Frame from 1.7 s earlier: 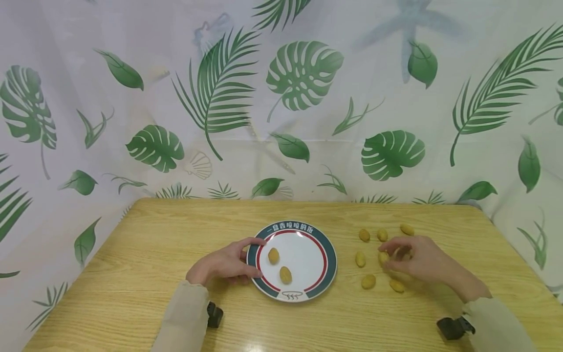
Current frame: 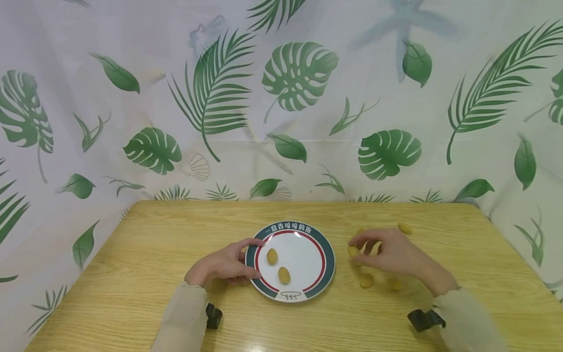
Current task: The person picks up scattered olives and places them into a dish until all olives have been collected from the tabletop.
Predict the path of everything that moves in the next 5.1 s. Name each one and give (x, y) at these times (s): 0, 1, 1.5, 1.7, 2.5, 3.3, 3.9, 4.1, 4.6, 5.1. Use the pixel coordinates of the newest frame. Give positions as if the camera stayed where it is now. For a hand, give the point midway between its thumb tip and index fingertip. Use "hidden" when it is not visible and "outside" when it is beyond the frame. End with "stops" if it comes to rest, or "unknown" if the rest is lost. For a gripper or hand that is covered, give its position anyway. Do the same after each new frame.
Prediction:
yellow olive: (354, 251) (331, 257) (322, 260) (320, 262) (309, 267) (302, 269) (300, 272) stops
right hand: (354, 247) (333, 252) (325, 255) (323, 256) (313, 262) (307, 264) (305, 267) (303, 267) (305, 265) (316, 259)

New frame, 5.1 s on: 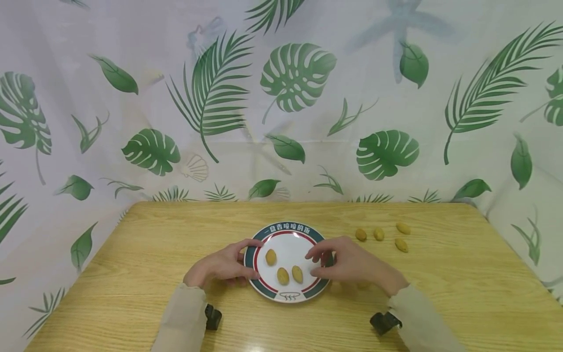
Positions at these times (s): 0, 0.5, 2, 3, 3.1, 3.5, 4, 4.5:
right hand: (315, 259) (329, 255) (366, 256) (385, 265) (387, 266) (389, 271) stops

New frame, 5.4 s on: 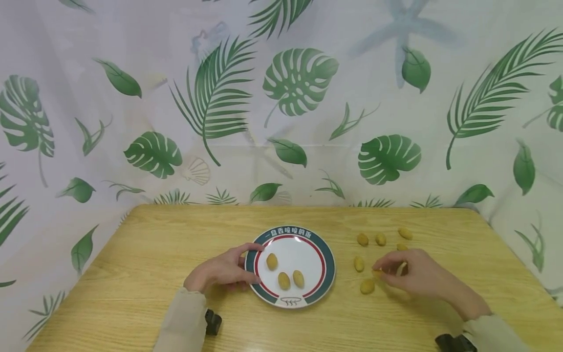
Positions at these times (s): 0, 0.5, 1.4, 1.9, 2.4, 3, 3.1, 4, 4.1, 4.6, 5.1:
yellow olive: (377, 273) (364, 270) (341, 266) (329, 265) (317, 266) (313, 268) (313, 268) (314, 274) stops
right hand: (377, 265) (364, 262) (345, 260) (332, 261) (323, 261) (317, 263) (317, 263) (320, 263) (322, 262) (329, 258) (341, 255)

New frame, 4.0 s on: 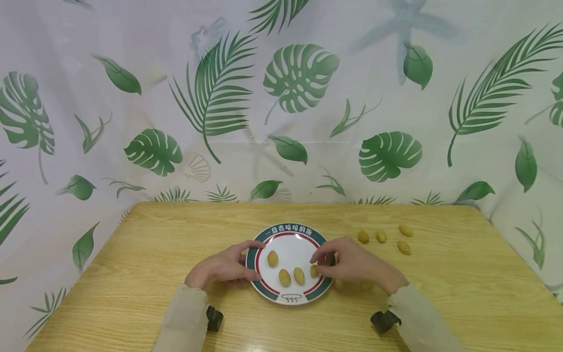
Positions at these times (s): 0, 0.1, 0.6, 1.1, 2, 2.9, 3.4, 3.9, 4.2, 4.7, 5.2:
yellow olive: (358, 261) (358, 261) (358, 261) (358, 261) (358, 261) (358, 260) (358, 260) (357, 259) (355, 257) (347, 253) (338, 250)
right hand: (321, 260) (322, 259) (330, 255) (342, 252) (358, 250) (358, 253) (357, 254) (357, 254) (355, 251) (348, 247) (340, 246)

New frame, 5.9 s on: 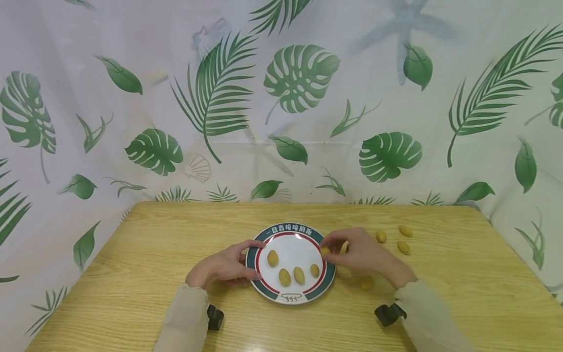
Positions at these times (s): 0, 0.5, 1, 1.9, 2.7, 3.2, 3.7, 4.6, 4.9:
yellow olive: (325, 252) (316, 255) (310, 258) (306, 264) stops
right hand: (327, 248) (318, 250) (313, 252) (309, 259) (319, 254) (332, 251) (345, 251) (368, 262) (371, 267)

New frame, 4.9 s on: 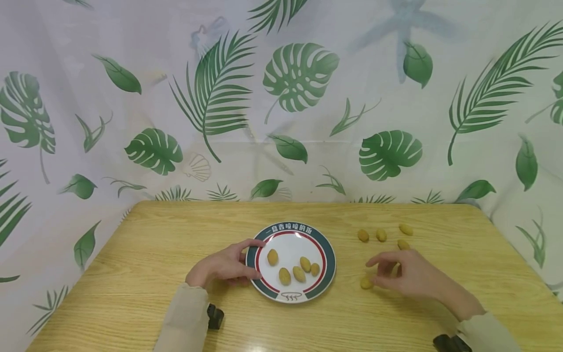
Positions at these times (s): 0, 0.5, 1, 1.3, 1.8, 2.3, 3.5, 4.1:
yellow olive: (367, 282) (367, 282) (365, 281) (365, 281) (365, 281) (365, 281) (346, 264) (331, 258)
right hand: (371, 265) (366, 269) (364, 272) (364, 271) (364, 272) (364, 271) (348, 256) (333, 251)

